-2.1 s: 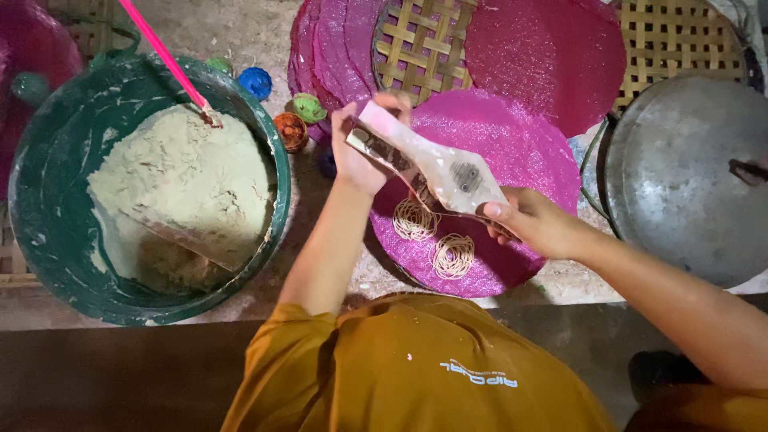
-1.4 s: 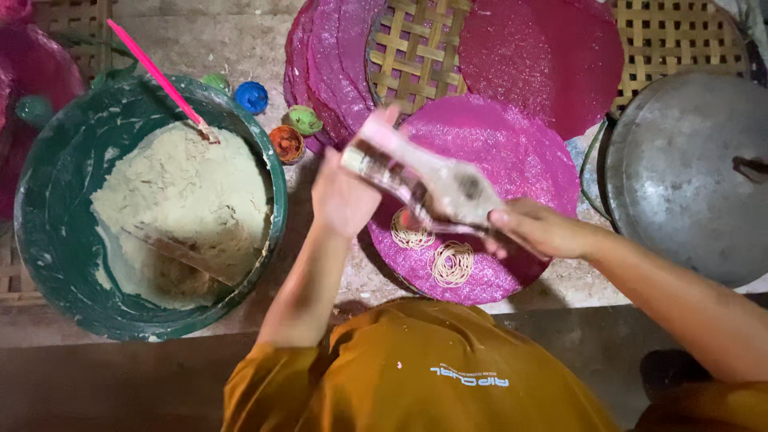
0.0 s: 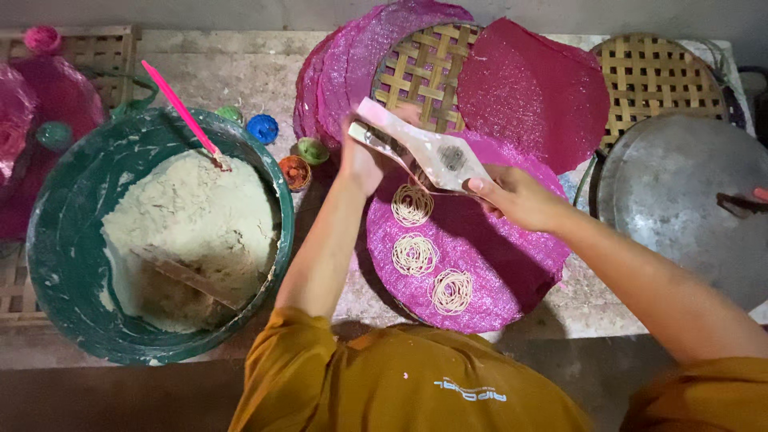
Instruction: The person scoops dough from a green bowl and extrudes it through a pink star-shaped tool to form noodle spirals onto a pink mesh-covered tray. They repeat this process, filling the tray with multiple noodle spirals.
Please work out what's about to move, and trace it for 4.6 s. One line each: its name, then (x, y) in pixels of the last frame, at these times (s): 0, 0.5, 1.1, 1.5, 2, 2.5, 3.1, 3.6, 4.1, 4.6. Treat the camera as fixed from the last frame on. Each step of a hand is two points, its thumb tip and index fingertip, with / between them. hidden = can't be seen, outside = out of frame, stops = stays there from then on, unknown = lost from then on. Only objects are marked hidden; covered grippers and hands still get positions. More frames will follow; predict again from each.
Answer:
pale pink hinged noodle press: (426, 156) (460, 133) (447, 142) (451, 136) (457, 126) (465, 113) (404, 200) (284, 422) (192, 323) (92, 262)
left hand: (364, 105)/(404, 111) (388, 210)/(390, 169) (372, 77)/(392, 101) (381, 71)/(397, 92) (383, 58)/(407, 74) (418, 98)/(442, 125) (431, 214)/(443, 178) (275, 418)/(297, 378) (197, 373)/(229, 331) (128, 275)/(101, 268)
right hand: (470, 180)/(477, 199) (495, 168)/(490, 182) (489, 160)/(494, 188) (493, 150)/(494, 159) (497, 143)/(499, 160) (497, 142)/(504, 157) (466, 257)/(489, 203) outside/(367, 411) (301, 242)/(278, 235) (232, 273)/(243, 254)

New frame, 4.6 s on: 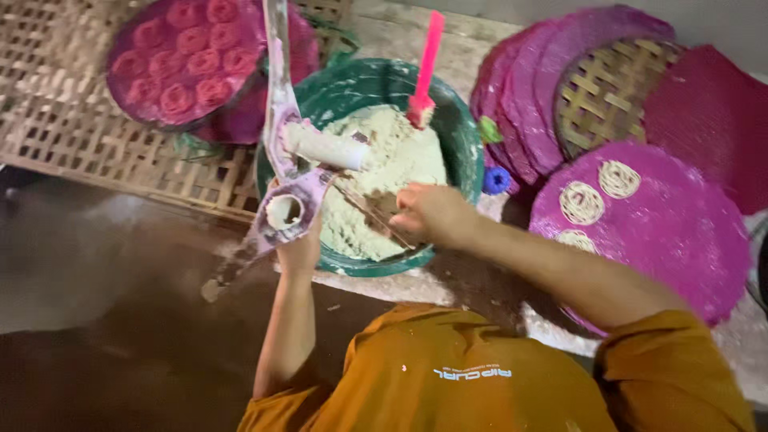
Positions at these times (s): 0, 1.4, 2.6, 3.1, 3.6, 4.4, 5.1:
pale pink hinged noodle press: (298, 180) (354, 191) (409, 175) (390, 158) (344, 144) (296, 108) (704, 320)
flat dough-coated spatula: (372, 214) (440, 205) (433, 181) (425, 175) (386, 133) (416, 178) (427, 207)
left hand: (318, 199)/(302, 187) (366, 194)/(343, 173) (412, 196)/(416, 164) (404, 184)/(392, 130) (361, 144)/(330, 113) (328, 140)/(317, 119) (669, 337)/(680, 293)
right hand: (395, 224)/(406, 210) (476, 201)/(452, 202) (448, 212)/(445, 193) (485, 202)/(459, 177) (444, 176)/(416, 132) (444, 200)/(425, 175) outside

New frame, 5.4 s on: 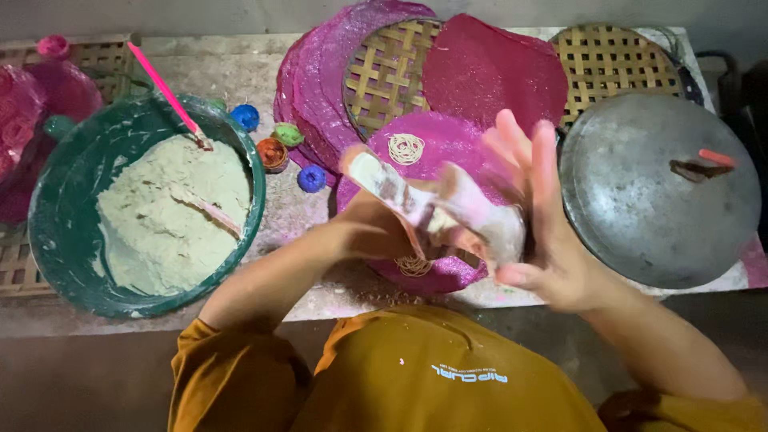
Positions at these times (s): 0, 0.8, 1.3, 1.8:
pale pink hinged noodle press: (450, 216) (591, 207) (495, 217) (471, 226)
left hand: (447, 239)/(457, 193) (333, 226)/(334, 204) (359, 145)/(384, 130) (383, 176)/(402, 158)
right hand: (499, 281)/(513, 152) (554, 284)/(544, 222) (547, 271)/(501, 254) (535, 243)/(499, 262)

